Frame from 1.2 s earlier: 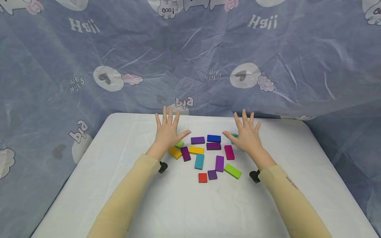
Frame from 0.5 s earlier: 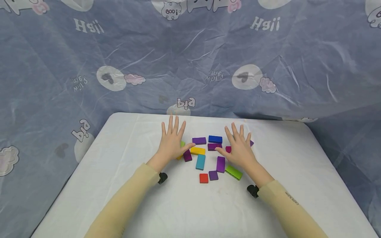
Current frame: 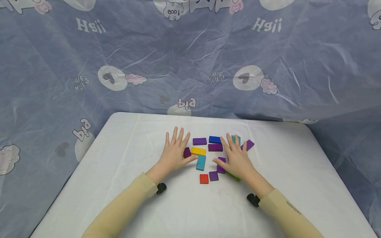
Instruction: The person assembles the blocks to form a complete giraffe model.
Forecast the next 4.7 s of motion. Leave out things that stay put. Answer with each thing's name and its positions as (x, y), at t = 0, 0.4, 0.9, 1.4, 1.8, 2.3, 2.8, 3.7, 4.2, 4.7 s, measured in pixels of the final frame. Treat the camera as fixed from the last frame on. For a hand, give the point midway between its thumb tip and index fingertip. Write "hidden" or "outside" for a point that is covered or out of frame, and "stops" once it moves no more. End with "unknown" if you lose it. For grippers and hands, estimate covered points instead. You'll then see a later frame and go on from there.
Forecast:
bright purple rectangular block: (221, 165) (221, 165) (221, 163) (221, 163) (221, 162) (221, 162) (220, 163) (203, 161) stops
left hand: (198, 145) (202, 155) (205, 165) (205, 165) (200, 165) (202, 169) (201, 170) (201, 170) (200, 170) (203, 165)
right hand: (221, 150) (221, 158) (223, 162) (224, 164) (224, 165) (224, 164) (225, 164) (210, 161) (209, 165) (210, 166)

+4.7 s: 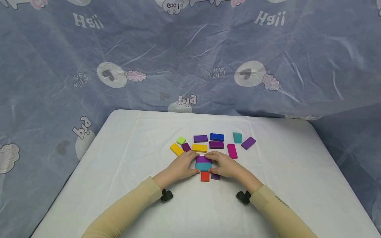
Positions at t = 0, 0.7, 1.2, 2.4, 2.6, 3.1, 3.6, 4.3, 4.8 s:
dark purple rectangular block: (217, 145) (217, 145) (216, 144) (220, 166) (219, 168) stops
right hand: (211, 164) (216, 149) (221, 144) (225, 167) (224, 169) (224, 171) (224, 170) (240, 170) (240, 168)

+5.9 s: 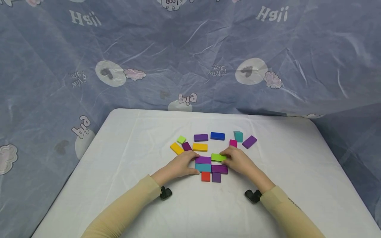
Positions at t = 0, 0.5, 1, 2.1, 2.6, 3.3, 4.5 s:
lime green rectangular block: (219, 158) (219, 161) (219, 162) (221, 165) stops
dark purple rectangular block: (186, 146) (186, 146) (186, 146) (186, 146) (186, 146) (188, 149) (190, 160)
left hand: (204, 165) (204, 165) (204, 165) (206, 169) (206, 170) (194, 150) (197, 161)
right hand: (225, 158) (226, 161) (226, 167) (229, 170) stops

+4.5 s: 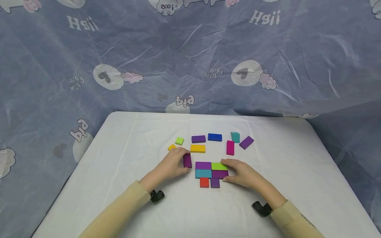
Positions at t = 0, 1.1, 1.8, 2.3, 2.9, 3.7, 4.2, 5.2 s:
dark purple rectangular block: (187, 161) (192, 188) (197, 187) stops
red square block: (204, 182) (204, 182) (204, 182) (204, 182) (207, 183) (205, 181) (194, 198) (198, 203)
left hand: (194, 162) (196, 191) (202, 191) (204, 188) (212, 184) (210, 182) (199, 201) (202, 206)

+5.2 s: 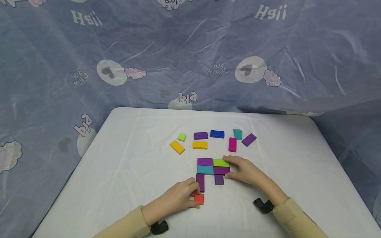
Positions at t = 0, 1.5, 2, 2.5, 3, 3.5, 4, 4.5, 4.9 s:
yellow rectangular block: (177, 147) (177, 147) (180, 150) (180, 151) (188, 156) (191, 162) stops
left hand: (204, 202) (193, 162) (184, 148) (185, 152) (193, 158) (197, 165) (197, 165) (198, 161) (205, 179)

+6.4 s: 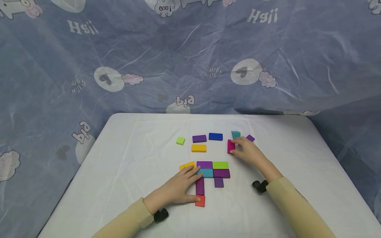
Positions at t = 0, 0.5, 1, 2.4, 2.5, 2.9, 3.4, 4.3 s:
magenta rectangular block: (231, 146) (231, 146) (236, 157) (228, 187) (228, 187) (227, 186) (227, 185) hidden
right hand: (236, 146) (235, 147) (241, 158) (233, 189) (233, 189) (232, 188) (229, 185) (220, 188)

